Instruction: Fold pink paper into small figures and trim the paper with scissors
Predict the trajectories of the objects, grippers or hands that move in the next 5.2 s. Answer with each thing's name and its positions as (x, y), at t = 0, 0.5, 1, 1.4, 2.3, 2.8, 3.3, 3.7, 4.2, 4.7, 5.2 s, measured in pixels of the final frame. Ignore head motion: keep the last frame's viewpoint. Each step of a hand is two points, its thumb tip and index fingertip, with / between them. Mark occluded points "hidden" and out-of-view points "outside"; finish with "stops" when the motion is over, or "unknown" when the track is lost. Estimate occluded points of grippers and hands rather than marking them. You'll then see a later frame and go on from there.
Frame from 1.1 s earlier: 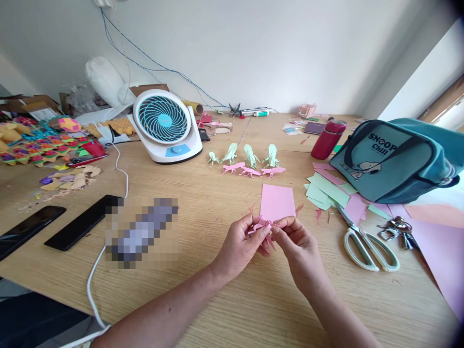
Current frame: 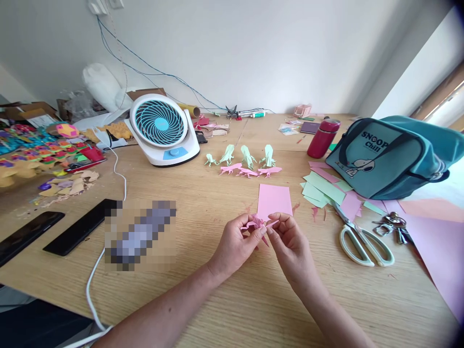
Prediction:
small pink folded paper figure: (260, 224) (265, 222) (264, 224) (266, 224) (273, 224) stops
left hand: (269, 227)/(263, 231) (267, 223)/(268, 228) (269, 224)/(267, 230) (267, 226)/(266, 230) (262, 229)/(268, 232) (264, 235)/(270, 236) (263, 236)/(273, 237) (264, 232)/(265, 237) (262, 225)/(258, 230) (261, 225)/(257, 230) (266, 225)/(263, 224)
right hand: (268, 226)/(269, 220) (270, 223)/(271, 216) (266, 226)/(271, 221) (266, 224)/(269, 221) (273, 222)/(272, 227) (269, 225)/(270, 232) (269, 225)/(271, 232) (269, 225)/(269, 230) (268, 227)/(269, 230) (266, 228)/(267, 232) (268, 226)/(270, 228)

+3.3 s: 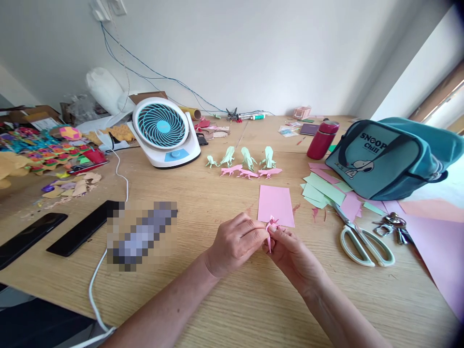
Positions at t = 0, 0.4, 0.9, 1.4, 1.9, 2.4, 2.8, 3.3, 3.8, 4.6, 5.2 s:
left hand: (265, 236)/(274, 237) (265, 232)/(266, 237) (263, 225)/(259, 231) (262, 226)/(258, 230) (267, 225)/(264, 225) (265, 226)/(265, 229) (268, 227)/(259, 234) (265, 221)/(266, 230) (267, 224)/(266, 229) (251, 219)/(263, 209) (263, 229)/(265, 234)
right hand: (270, 225)/(272, 232) (270, 225)/(270, 230) (269, 227)/(270, 230) (267, 228)/(268, 232) (269, 226)/(271, 229) (266, 226)/(268, 231) (266, 226)/(265, 230) (267, 224)/(266, 228) (266, 224)/(267, 229) (272, 223)/(269, 216) (277, 218)/(268, 219)

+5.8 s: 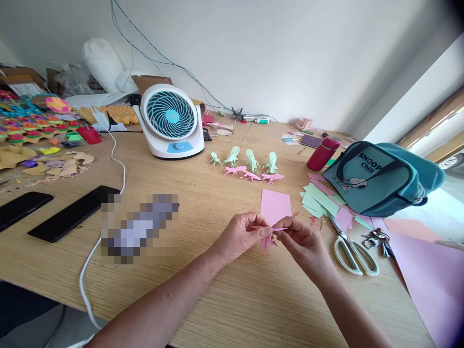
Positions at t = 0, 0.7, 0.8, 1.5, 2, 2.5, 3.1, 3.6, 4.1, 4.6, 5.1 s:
small pink folded paper figure: (268, 236) (270, 244) (270, 245) (272, 241) (277, 237) (277, 242) (277, 242) (278, 241) (281, 245) (278, 246) (271, 250)
left hand: (278, 231)/(271, 233) (283, 234)/(278, 241) (283, 235)/(278, 242) (282, 237)/(277, 243) (276, 237)/(279, 237) (279, 241)/(277, 242) (278, 240)/(277, 242) (280, 242)/(279, 243) (283, 247)/(283, 247) (282, 247)/(281, 246) (283, 245)/(280, 251)
right hand: (274, 230)/(272, 231) (281, 241)/(277, 240) (282, 242)/(277, 240) (283, 240)/(278, 238) (282, 233)/(278, 245) (279, 237)/(279, 247) (279, 238)/(279, 248) (280, 239)/(279, 250) (281, 246)/(284, 254) (279, 246)/(278, 253) (281, 243)/(281, 252)

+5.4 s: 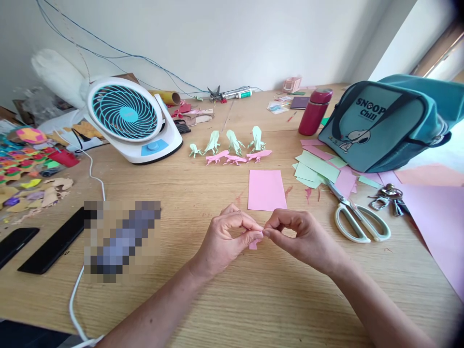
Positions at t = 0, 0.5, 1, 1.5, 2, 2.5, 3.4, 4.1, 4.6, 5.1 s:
small pink folded paper figure: (254, 242) (254, 240) (255, 239) (259, 231) (254, 230) (252, 232) (255, 232) (257, 227) stops
left hand: (264, 233)/(263, 237) (263, 230)/(259, 238) (262, 227)/(260, 234) (261, 228)/(258, 237) (263, 233)/(261, 234) (259, 223)/(257, 233) (262, 227)/(258, 236) (254, 224)/(256, 232) (251, 223)/(254, 231) (250, 225)/(256, 228)
right hand: (264, 231)/(268, 240) (262, 228)/(266, 240) (259, 231)/(264, 240) (259, 233)/(265, 239) (259, 232)/(265, 238) (263, 231)/(260, 227) (266, 228)/(264, 234) stops

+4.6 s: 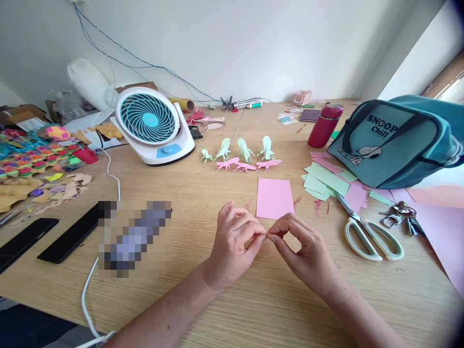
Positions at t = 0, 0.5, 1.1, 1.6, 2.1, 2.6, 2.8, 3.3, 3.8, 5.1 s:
left hand: (262, 230)/(264, 238) (261, 232)/(267, 235) (267, 229)/(264, 239) (266, 226)/(272, 235) (266, 230)/(265, 240) (251, 211)/(260, 210) (259, 217)/(262, 222) (264, 224)/(264, 231) (261, 221)/(261, 230) (271, 238)/(274, 222)
right hand: (273, 236)/(273, 241) (275, 234)/(274, 242) (269, 237)/(266, 227) (266, 238)/(267, 244) (264, 246)/(262, 248) (266, 233)/(267, 227) (269, 230)/(271, 225) (266, 233)/(266, 237) (266, 235)/(265, 237) (276, 229)/(271, 227)

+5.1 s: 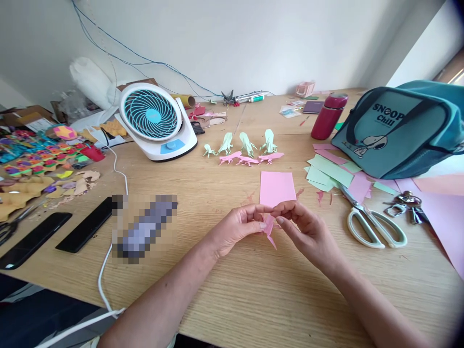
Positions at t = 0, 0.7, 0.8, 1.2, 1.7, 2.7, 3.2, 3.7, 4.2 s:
small pink folded paper figure: (268, 226) (261, 219) (261, 218) (263, 224) (263, 218) (265, 226) (263, 223) (265, 230) (260, 226)
left hand: (274, 226)/(277, 211) (266, 211)/(259, 212) (267, 212)/(260, 205) (273, 222)/(272, 215) (268, 217)/(270, 214) (272, 220)/(272, 214) (270, 216)/(270, 215) (272, 219)/(272, 220) (273, 222)/(266, 221)
right hand: (278, 217)/(273, 215) (274, 222)/(273, 224) (275, 221)/(273, 225) (275, 223)/(274, 225) (267, 227)/(269, 235) (274, 222)/(271, 225) (274, 221)/(268, 219) (277, 221)/(272, 225) (275, 222)/(269, 222)

